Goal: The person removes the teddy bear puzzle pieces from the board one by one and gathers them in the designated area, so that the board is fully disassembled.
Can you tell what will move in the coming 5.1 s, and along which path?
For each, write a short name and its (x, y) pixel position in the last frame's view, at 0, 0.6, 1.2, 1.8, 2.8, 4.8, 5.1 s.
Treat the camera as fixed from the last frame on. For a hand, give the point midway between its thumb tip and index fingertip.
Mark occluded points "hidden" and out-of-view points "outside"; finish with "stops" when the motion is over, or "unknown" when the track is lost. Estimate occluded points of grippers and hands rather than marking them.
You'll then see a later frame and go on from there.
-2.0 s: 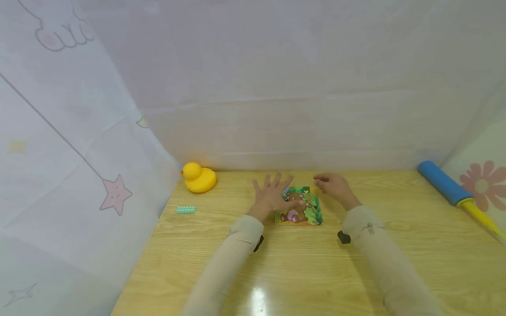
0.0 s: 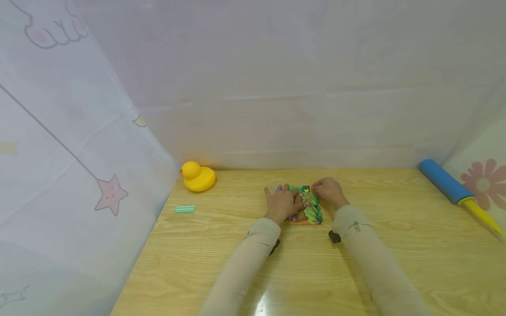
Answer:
green corner puzzle piece with dark patch: (308, 191) (309, 192) (308, 192) (308, 191) (330, 185) (382, 194) (382, 195)
right hand: (307, 188) (306, 187) (306, 187) (307, 186) (330, 180) (379, 185) (383, 187)

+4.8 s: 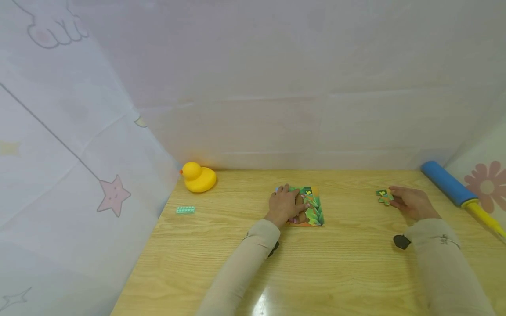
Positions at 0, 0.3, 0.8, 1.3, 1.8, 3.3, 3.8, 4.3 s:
left hand: (297, 197) (298, 197) (298, 198) (295, 196) (290, 197) (286, 197) unknown
right hand: (381, 187) (385, 189) (386, 188) (386, 185) (351, 178) (302, 189) (301, 193) (301, 194)

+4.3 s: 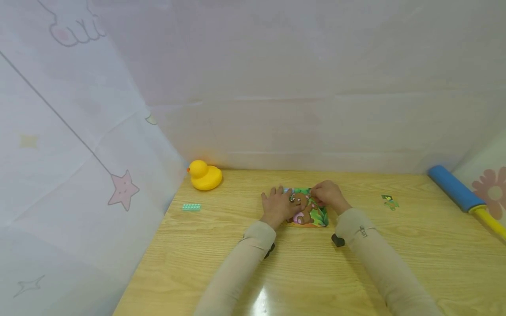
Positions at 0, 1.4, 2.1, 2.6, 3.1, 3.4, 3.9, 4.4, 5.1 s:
brown and green bear-head puzzle piece: (302, 194) (303, 192) (311, 189) (321, 188) (336, 188) (348, 189) (362, 192) (365, 194) (366, 198)
right hand: (305, 194) (306, 189) (313, 187) (322, 185) (339, 185) (352, 186) (366, 189) (367, 191) (371, 193)

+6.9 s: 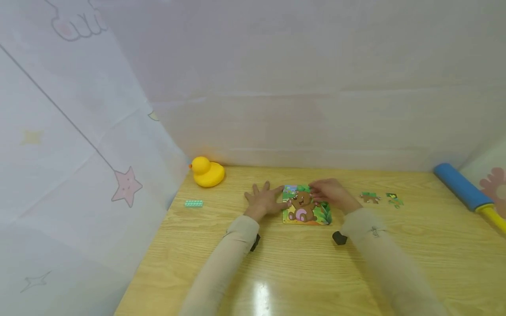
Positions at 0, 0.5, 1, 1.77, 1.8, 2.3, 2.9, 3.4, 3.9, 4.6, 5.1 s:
blue and green corner puzzle piece: (291, 190) (291, 190) (291, 190) (290, 191) (290, 191) (294, 189) (306, 186) (316, 185) (330, 187) (344, 192) (345, 194)
right hand: (304, 185) (295, 189) (294, 193) (291, 193) (291, 193) (295, 189) (306, 186) (316, 184) (331, 186) (342, 192) (346, 193)

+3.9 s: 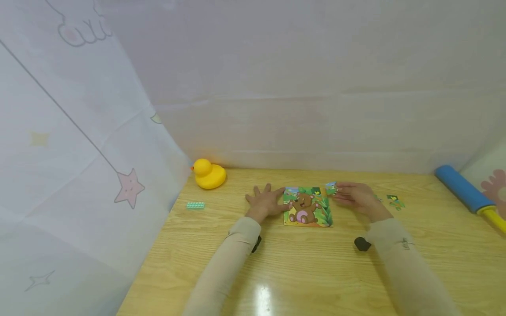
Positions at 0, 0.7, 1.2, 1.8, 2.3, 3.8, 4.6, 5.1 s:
blue and green corner puzzle piece: (330, 189) (345, 193) stops
right hand: (331, 188) (343, 193) (347, 195) (351, 192) (345, 191) (319, 198) stops

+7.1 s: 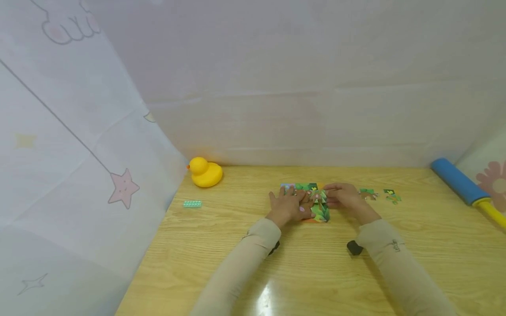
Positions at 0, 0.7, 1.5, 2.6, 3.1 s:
puzzle piece with bear paw and leaves: (318, 197) (336, 194) (361, 196) (398, 210) (399, 212)
right hand: (318, 190) (335, 189) (361, 190) (399, 206) (401, 207)

